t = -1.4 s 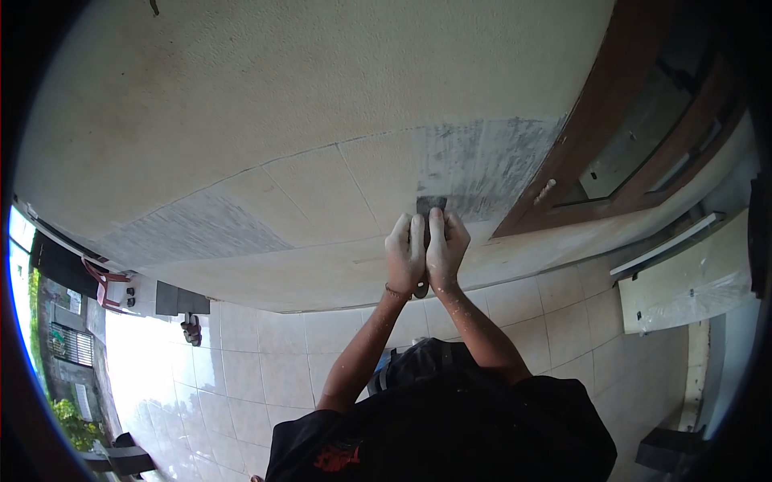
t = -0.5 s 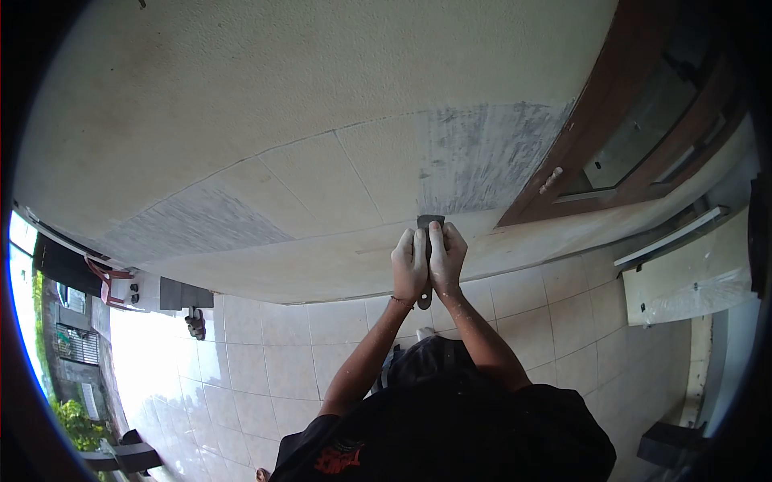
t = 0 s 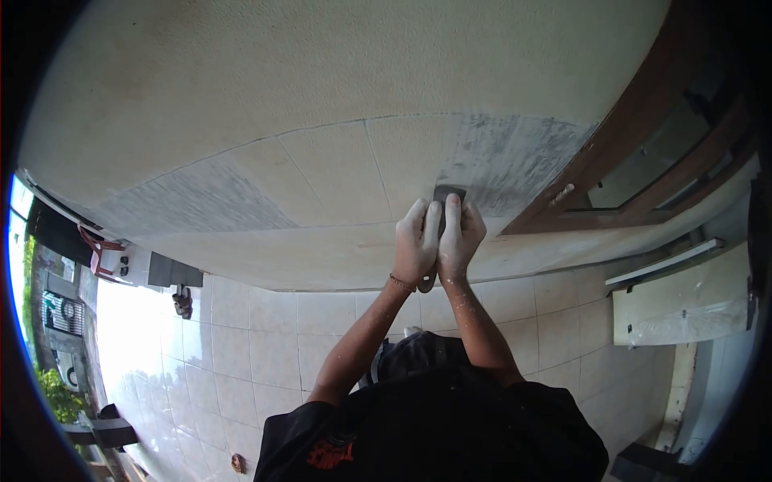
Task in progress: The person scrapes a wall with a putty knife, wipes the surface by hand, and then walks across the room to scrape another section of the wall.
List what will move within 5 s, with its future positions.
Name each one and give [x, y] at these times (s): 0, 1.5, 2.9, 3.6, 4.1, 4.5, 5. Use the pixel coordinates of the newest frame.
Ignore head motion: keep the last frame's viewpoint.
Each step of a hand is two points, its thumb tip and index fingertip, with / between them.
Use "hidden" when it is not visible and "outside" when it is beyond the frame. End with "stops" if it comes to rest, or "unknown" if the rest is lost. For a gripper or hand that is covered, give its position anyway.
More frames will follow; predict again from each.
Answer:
metal putty knife: [440, 229] [447, 206] [455, 202] [455, 202] [444, 232] [438, 229] [486, 327]
left hand: [436, 206]/[433, 223] [440, 176]/[435, 195] [442, 172]/[442, 194] [443, 168]/[441, 190] [436, 215]/[433, 225] [431, 217]/[429, 226] [451, 207]/[412, 165]
right hand: [455, 195]/[448, 217] [461, 163]/[461, 196] [465, 155]/[463, 187] [465, 151]/[461, 186] [452, 203]/[446, 222] [448, 204]/[439, 219] [482, 315]/[484, 322]

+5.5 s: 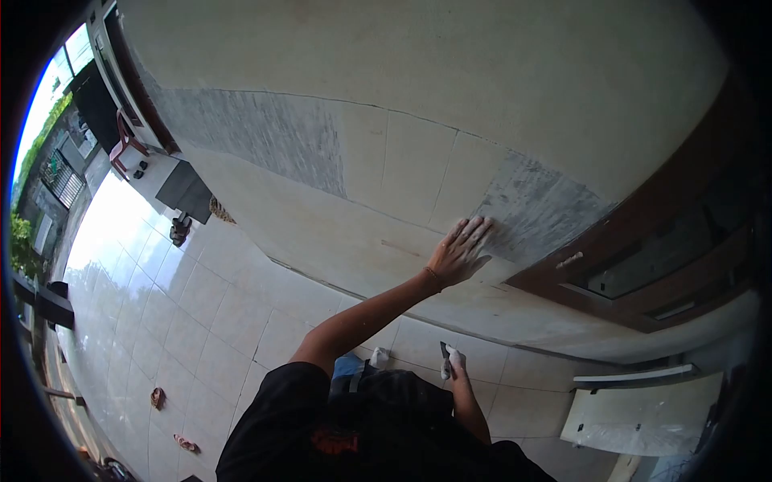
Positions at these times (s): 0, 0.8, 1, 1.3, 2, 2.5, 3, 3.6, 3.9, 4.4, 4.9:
metal putty knife: [448, 358] [398, 324] [408, 329] [463, 382] [515, 379] [520, 328] [459, 309] [437, 282] [450, 270] [450, 261] [445, 263]
left hand: [487, 259]/[490, 229] [284, 441]/[280, 445] [327, 468]/[322, 469] [357, 338]/[335, 318] [511, 226]/[512, 202] [323, 413]/[328, 418] [405, 279]/[404, 290] [438, 264]/[439, 275] [450, 259]/[447, 268] stops
right hand: [447, 346]/[447, 357] [394, 311]/[395, 319] [405, 313]/[399, 321] [464, 368]/[459, 375] [518, 370]/[516, 375] [519, 316]/[521, 325] [463, 291]/[461, 296] [452, 261]/[449, 268] [467, 252]/[462, 261] [468, 245]/[460, 253] [465, 246]/[456, 255]

